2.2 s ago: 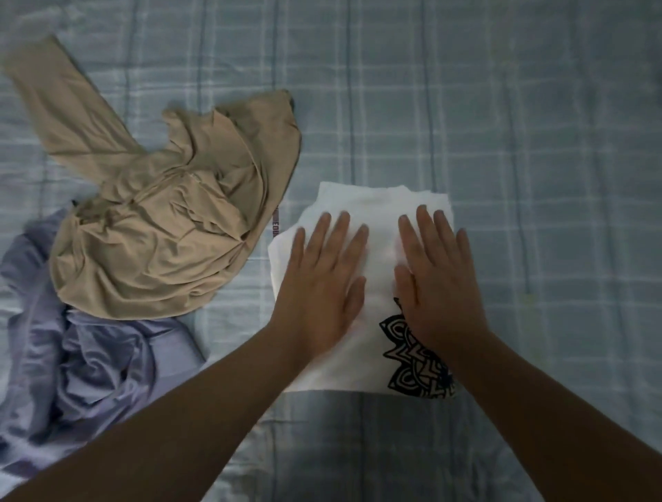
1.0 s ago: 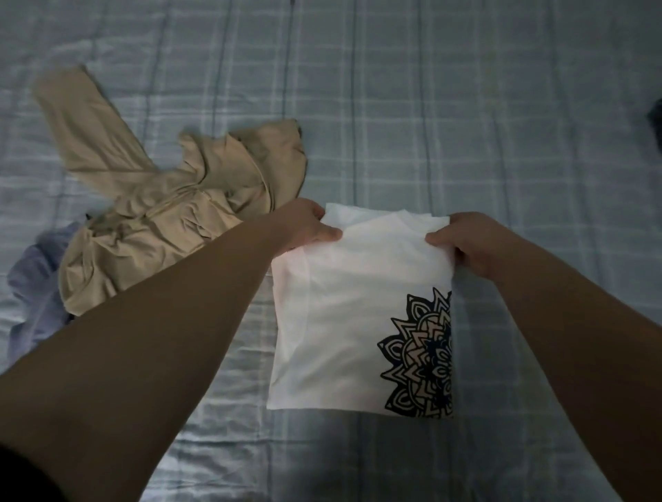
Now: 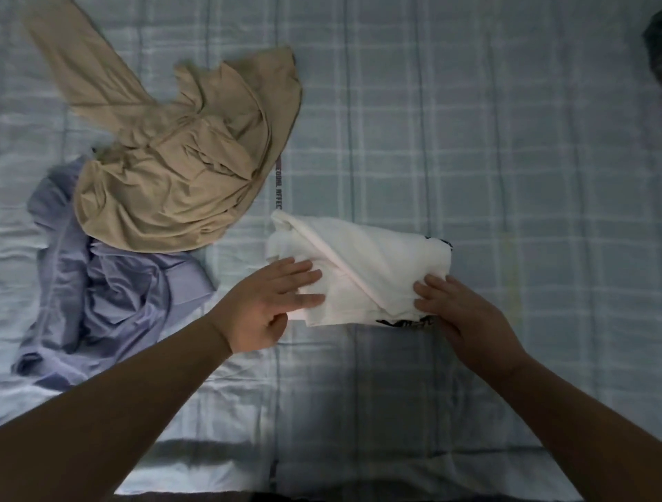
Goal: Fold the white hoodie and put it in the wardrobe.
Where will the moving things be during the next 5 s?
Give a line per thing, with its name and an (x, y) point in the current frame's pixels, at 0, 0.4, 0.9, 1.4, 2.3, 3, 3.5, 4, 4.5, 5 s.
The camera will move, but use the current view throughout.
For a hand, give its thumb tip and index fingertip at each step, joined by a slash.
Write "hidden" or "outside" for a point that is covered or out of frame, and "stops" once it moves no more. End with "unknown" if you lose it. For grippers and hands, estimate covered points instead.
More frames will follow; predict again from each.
white hoodie with black mandala print: (360, 273) (373, 277) (363, 278) (358, 276) (396, 313) hidden hidden hidden hidden hidden
left hand: (283, 302)/(320, 294) (367, 255)/(370, 219) (355, 265)/(333, 221) (347, 270)/(346, 231) (350, 303)/(369, 264) unknown
right hand: (436, 310)/(415, 302) (430, 321)/(411, 307) (381, 271)/(384, 234) (384, 305)/(375, 268) (481, 279)/(424, 240) unknown

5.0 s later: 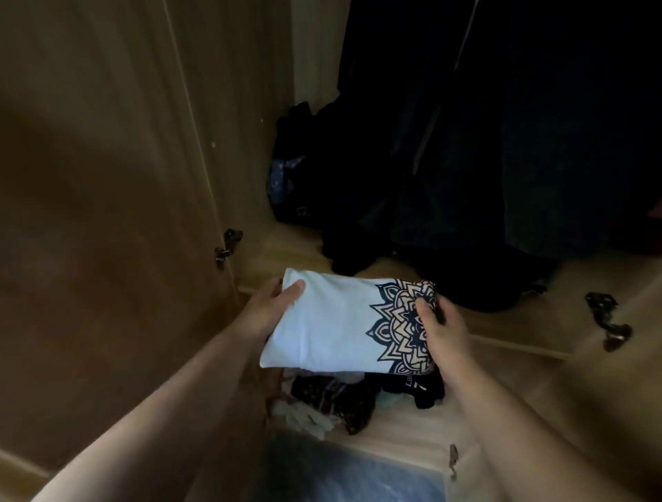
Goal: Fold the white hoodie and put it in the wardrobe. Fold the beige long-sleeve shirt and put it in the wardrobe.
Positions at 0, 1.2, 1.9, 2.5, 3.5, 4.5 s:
white hoodie with black mandala print: (352, 325) (350, 278) (293, 261) (292, 265) (292, 265) hidden
left hand: (304, 276)/(305, 275) (359, 311)/(366, 273) (294, 284)/(302, 250) (292, 319)/(300, 270) outside unknown
right hand: (417, 296)/(420, 294) (364, 304)/(376, 267) (298, 281)/(310, 248) (344, 318)/(348, 282) unknown

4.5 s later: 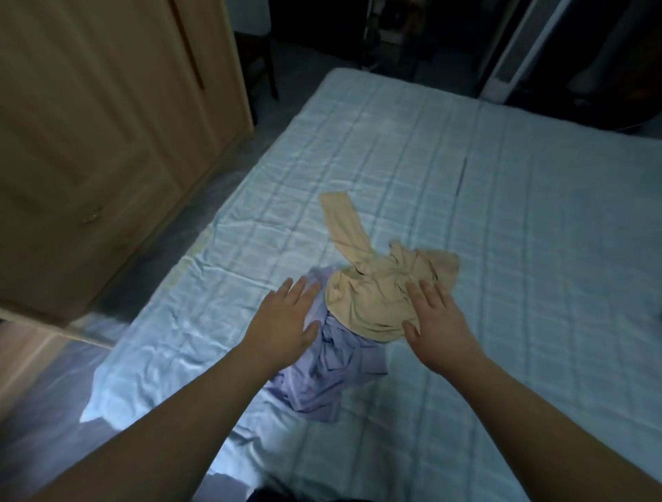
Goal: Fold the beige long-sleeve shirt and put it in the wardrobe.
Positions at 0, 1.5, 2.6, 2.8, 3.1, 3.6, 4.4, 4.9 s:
beige long-sleeve shirt: (385, 287) (384, 292) (449, 407) (456, 407) (473, 487) outside outside outside
left hand: (319, 321)/(313, 289) (364, 324)/(368, 323) (419, 468)/(402, 469) (485, 459)/(446, 457) (511, 442)/(498, 448) (501, 496)/outside outside (623, 419)/(653, 420)
right hand: (405, 326)/(412, 290) (430, 368)/(423, 355) (562, 479)/(544, 458) (558, 456)/(542, 436) (547, 493)/(530, 454) outside outside outside

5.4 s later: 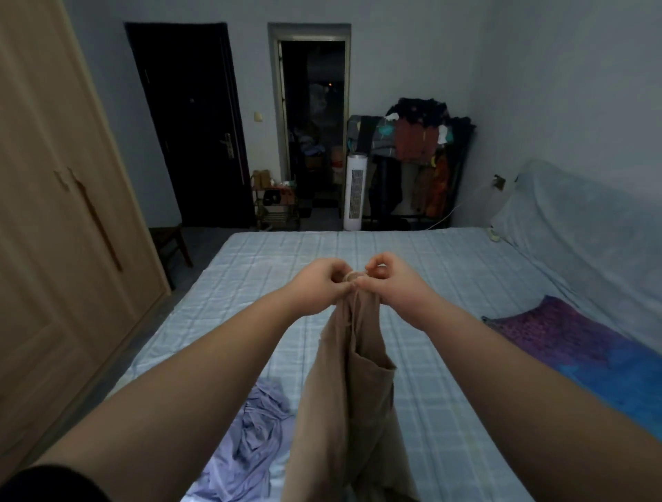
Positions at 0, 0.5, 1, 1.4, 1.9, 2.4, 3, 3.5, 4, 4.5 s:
beige long-sleeve shirt: (346, 398) (338, 366) (347, 336) (355, 347) (388, 416) (431, 469) (399, 374) (389, 383) (393, 391) (393, 391)
left hand: (358, 283)/(354, 282) (364, 243)/(363, 245) (302, 252)/(302, 249) (250, 282)/(256, 285) (236, 296)/(241, 308) (295, 286)/(282, 300) (354, 303)/(344, 310) (350, 326)/(343, 328) (360, 339)/(356, 333) (375, 475)/(373, 449)
right hand: (351, 279)/(365, 270) (375, 352)/(373, 347) (388, 297)/(384, 300) (401, 283)/(416, 297) (489, 256)/(481, 265) (537, 279)/(559, 303) (430, 299)/(442, 307) (414, 327)/(423, 331) (420, 343)/(420, 336) (455, 477)/(443, 446)

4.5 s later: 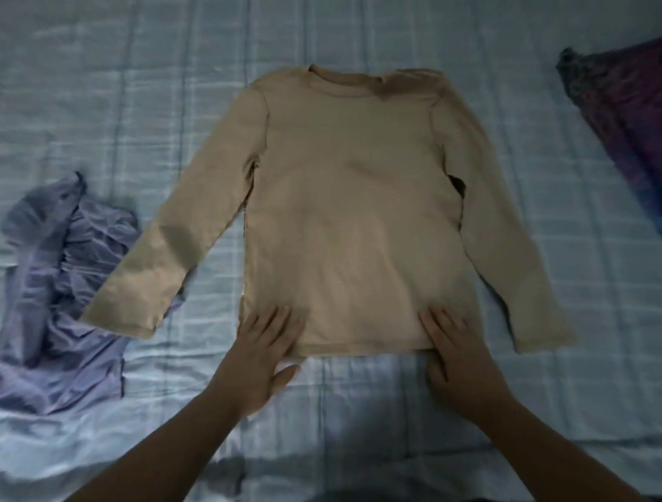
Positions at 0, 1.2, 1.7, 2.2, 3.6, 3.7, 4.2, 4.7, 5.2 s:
beige long-sleeve shirt: (354, 212) (347, 250) (351, 247) (427, 215) (369, 227) (361, 238) (349, 222) (325, 228) (298, 217)
left hand: (299, 363)/(302, 320) (318, 366)/(355, 310) (488, 289)/(508, 249) (623, 214)/(605, 191) (493, 144)/(507, 117) (432, 133)/(446, 104) (166, 181)/(173, 155) (129, 253)/(131, 249) (8, 219)/outside
right hand: (432, 362)/(424, 312) (532, 373)/(523, 334) (564, 316)/(579, 322) outside outside (579, 96)/(581, 116) (256, 108)/(262, 122) (198, 197)/(201, 194) (134, 241)/(137, 208)

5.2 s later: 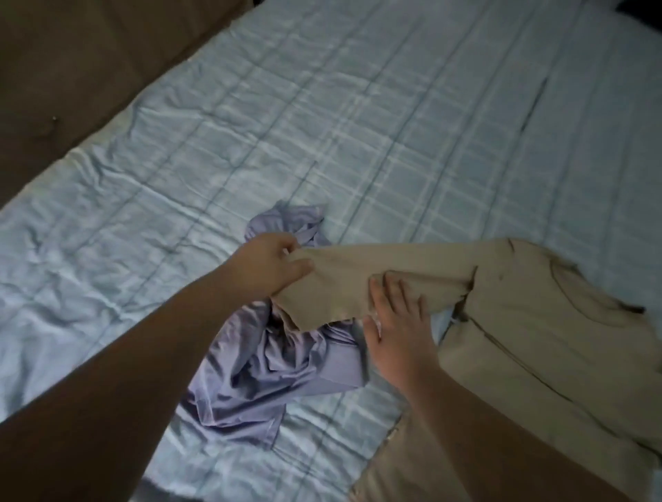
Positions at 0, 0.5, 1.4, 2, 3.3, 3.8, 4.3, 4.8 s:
beige long-sleeve shirt: (538, 398) (510, 361) (609, 389) (571, 413) (576, 488) outside outside outside
left hand: (311, 260)/(293, 264) (266, 206)/(264, 213) (456, 195)/(444, 201) outside outside outside outside (533, 339)/(553, 357)
right hand: (369, 318)/(376, 283) (369, 277)/(367, 261) (457, 309)/(469, 275) (660, 475)/outside outside outside outside outside

